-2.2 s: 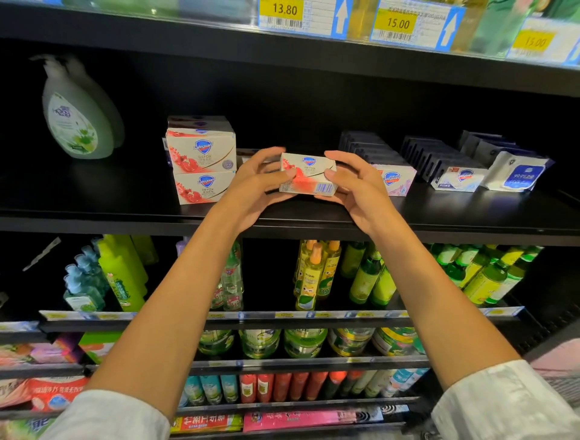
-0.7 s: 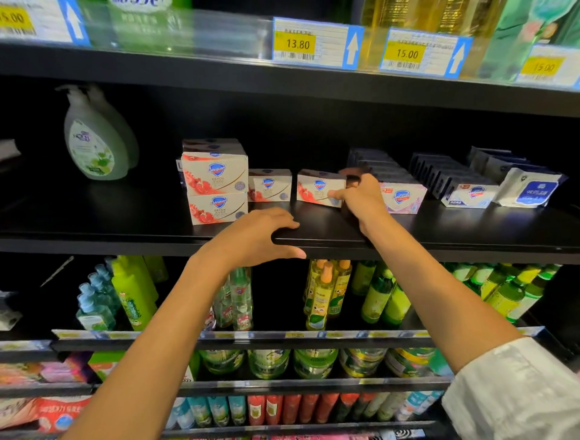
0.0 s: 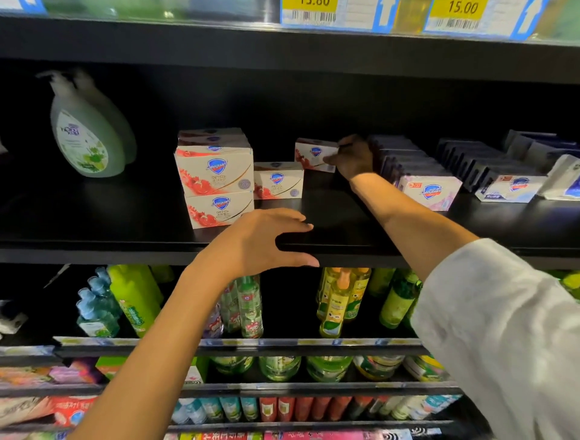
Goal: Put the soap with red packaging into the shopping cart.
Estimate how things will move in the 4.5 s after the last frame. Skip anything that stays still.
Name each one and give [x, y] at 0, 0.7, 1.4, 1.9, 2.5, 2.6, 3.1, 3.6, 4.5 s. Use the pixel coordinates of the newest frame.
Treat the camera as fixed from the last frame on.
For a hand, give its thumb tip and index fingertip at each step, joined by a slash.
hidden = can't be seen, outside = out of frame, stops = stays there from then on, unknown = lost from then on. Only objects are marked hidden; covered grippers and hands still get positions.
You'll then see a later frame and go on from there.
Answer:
red and white soap box: [316, 155] [305, 147] [304, 141] stops
red and white soap box: [278, 181] [278, 181] [278, 181] [279, 181] [281, 183] [284, 182] [322, 175] [318, 164] [308, 146]
red and white soap box: [215, 171] [215, 171] [215, 171] [215, 171] [217, 170] [216, 169] [240, 165] [317, 200] [307, 172]
left hand: [317, 258]/[315, 225] [316, 259]/[315, 224] [316, 257]/[314, 223] [252, 192]/[246, 183] [215, 182]/[182, 142] [215, 182]/[179, 143] [239, 186]/[206, 144] [313, 209]/[295, 183] [298, 179]/[285, 156]
right hand: [324, 160]/[338, 146] [312, 154]/[325, 140] [319, 150]/[335, 136] [290, 181]/[294, 158] [296, 192]/[298, 168] [301, 190]/[303, 167] [338, 183]/[340, 163] [328, 172]/[335, 156] [320, 162]/[331, 144]

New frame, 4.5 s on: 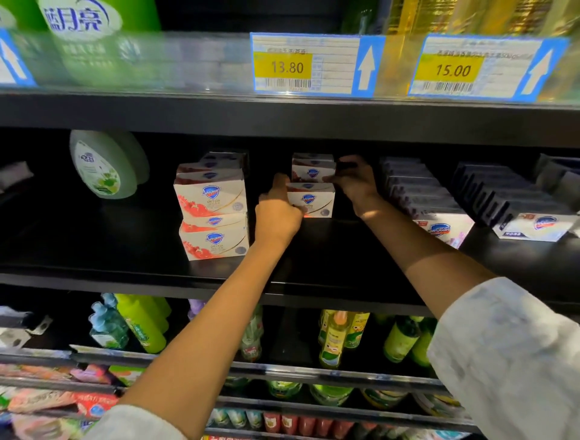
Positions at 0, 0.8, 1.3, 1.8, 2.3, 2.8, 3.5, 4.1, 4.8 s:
red and white soap box: [310, 200] [315, 181] [317, 182] [312, 185] [312, 185] [312, 185] [312, 185] hidden hidden
red and white soap box: [215, 238] [215, 238] [215, 238] [215, 238] [207, 245] [206, 244] [284, 248] [304, 231] [315, 205]
red and white soap box: [210, 193] [210, 193] [210, 193] [210, 193] [204, 196] [204, 204] [316, 207] [315, 191] [315, 178]
left hand: [300, 207]/[288, 182] [308, 188]/[295, 166] [306, 192]/[294, 166] [258, 231]/[262, 220] [194, 251]/[162, 206] [206, 251]/[183, 221] [272, 252]/[260, 228] [294, 238]/[281, 209] [307, 211]/[297, 190]
right hand: [327, 186]/[339, 166] [328, 237]/[336, 219] [329, 236]/[336, 218] [279, 213]/[281, 193] [225, 197]/[240, 167] [231, 202]/[242, 178] [335, 217]/[340, 196] [323, 200]/[337, 186] [340, 228]/[352, 212]

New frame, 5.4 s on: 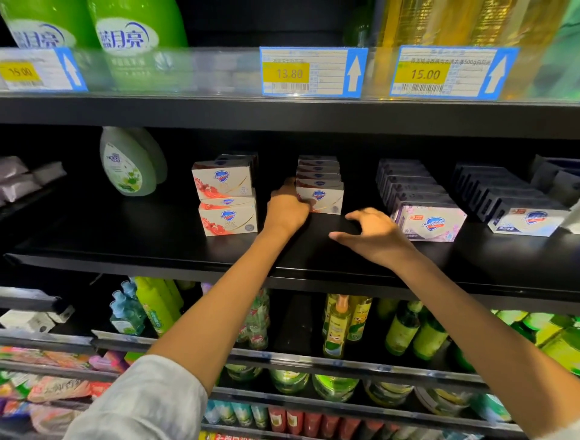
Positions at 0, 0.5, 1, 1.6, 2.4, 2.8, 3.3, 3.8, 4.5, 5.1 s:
red and white soap box: [228, 217] [228, 217] [222, 219] [228, 219] [292, 209] [294, 209] [310, 168] [319, 161] [321, 155] [312, 152]
red and white soap box: [223, 179] [223, 179] [219, 179] [282, 166] [317, 152] [318, 149] [319, 141] [319, 141] hidden hidden
left hand: [313, 200]/[300, 185] [241, 215]/[242, 209] [225, 221]/[204, 205] [231, 227]/[206, 211] [283, 214]/[270, 195] [284, 213]/[271, 193] [298, 174]/[286, 158] [311, 162]/[304, 149] [316, 151]/[304, 142] [257, 183]/[260, 177]
right hand: [330, 231]/[347, 213] [286, 200]/[291, 182] [235, 193]/[249, 166] [298, 179]/[313, 158] [325, 158]/[335, 145] [323, 153]/[333, 143] [341, 159]/[350, 151] [329, 230]/[337, 217] [327, 248]/[331, 222] [325, 255]/[321, 233]

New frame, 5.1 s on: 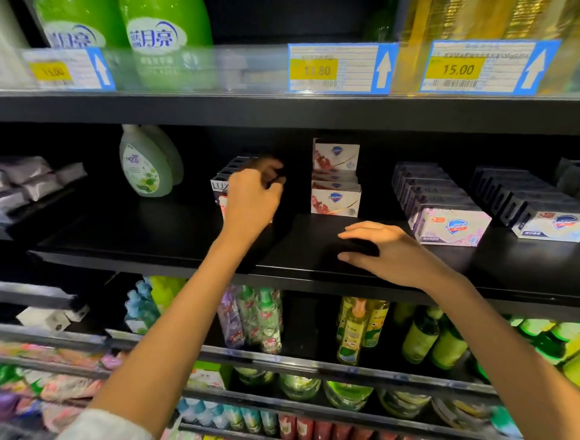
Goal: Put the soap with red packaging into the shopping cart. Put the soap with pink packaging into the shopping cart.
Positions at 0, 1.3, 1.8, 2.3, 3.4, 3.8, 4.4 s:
red and white soap box: [224, 206] [308, 174] [334, 164] [335, 162] [341, 163] stops
left hand: [275, 184]/[278, 178] [304, 176]/[292, 158] [327, 165]/[317, 151] [326, 163]/[315, 150] [435, 298]/[431, 260] [434, 296]/[432, 260] [425, 229]/[407, 207]
right hand: [344, 257]/[339, 235] [338, 280]/[336, 240] [338, 278]/[335, 240] [340, 273]/[337, 241] [464, 231]/[475, 209] [461, 235]/[476, 211] [477, 223]/[473, 211]

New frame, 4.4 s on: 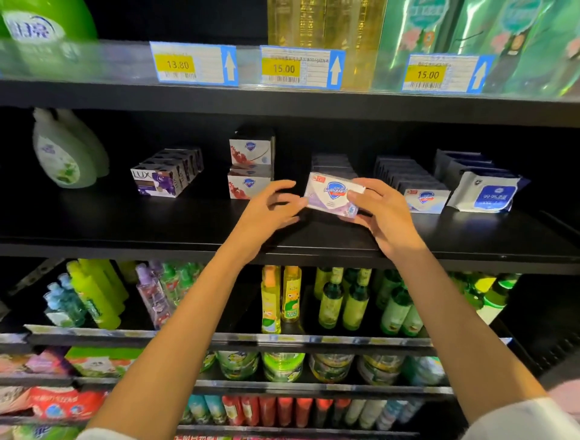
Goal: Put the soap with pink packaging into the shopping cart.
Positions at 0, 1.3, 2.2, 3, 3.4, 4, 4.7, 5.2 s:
pink and white soap box: [333, 194] [328, 197] [324, 209] [327, 207] [323, 206] [325, 206] [321, 204] [318, 205]
left hand: [304, 202]/[296, 186] [307, 200]/[310, 189] [307, 221]/[309, 192] [306, 195]/[312, 193] [304, 202]/[308, 194] [303, 197]/[308, 196] [307, 207]/[306, 188] [308, 210]/[306, 191]
right hand: [348, 197]/[349, 188] [344, 204]/[342, 192] [342, 206]/[339, 191] [340, 214]/[341, 187] [345, 195]/[337, 193] [343, 208]/[339, 195] [343, 204]/[345, 187] [339, 209]/[342, 188]

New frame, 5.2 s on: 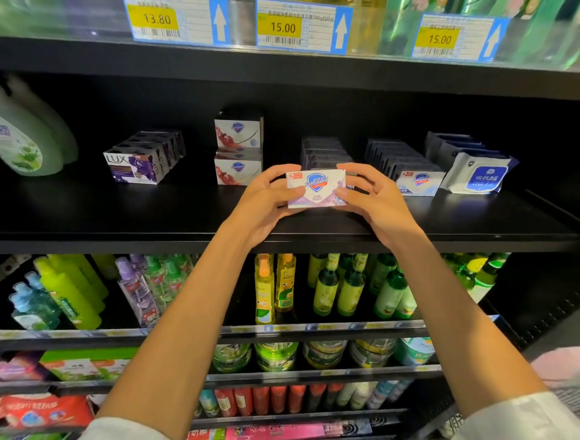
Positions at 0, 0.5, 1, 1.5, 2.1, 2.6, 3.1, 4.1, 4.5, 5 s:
pink and white soap box: [316, 188] [294, 184] [234, 187] [236, 184] stops
pink and white soap box: [334, 179] [334, 179] [334, 179] [334, 179] [334, 179] [336, 182] [336, 184] [342, 194] [335, 192] [335, 194]
left hand: [304, 194]/[301, 174] [289, 189]/[282, 169] [228, 196]/[225, 175] [229, 191]/[218, 162] [238, 206]/[228, 185] [283, 234]/[275, 211] [283, 243]/[281, 216] [304, 175]/[309, 178] [303, 184]/[302, 179] [302, 179]/[304, 179]
right hand: [338, 192]/[340, 170] [325, 214]/[328, 195] [314, 239]/[316, 211] [313, 234]/[316, 212] [338, 177]/[353, 163] [335, 186]/[355, 167] [335, 185]/[355, 176] [346, 187]/[353, 175] [351, 175]/[344, 177] [345, 195]/[346, 177]

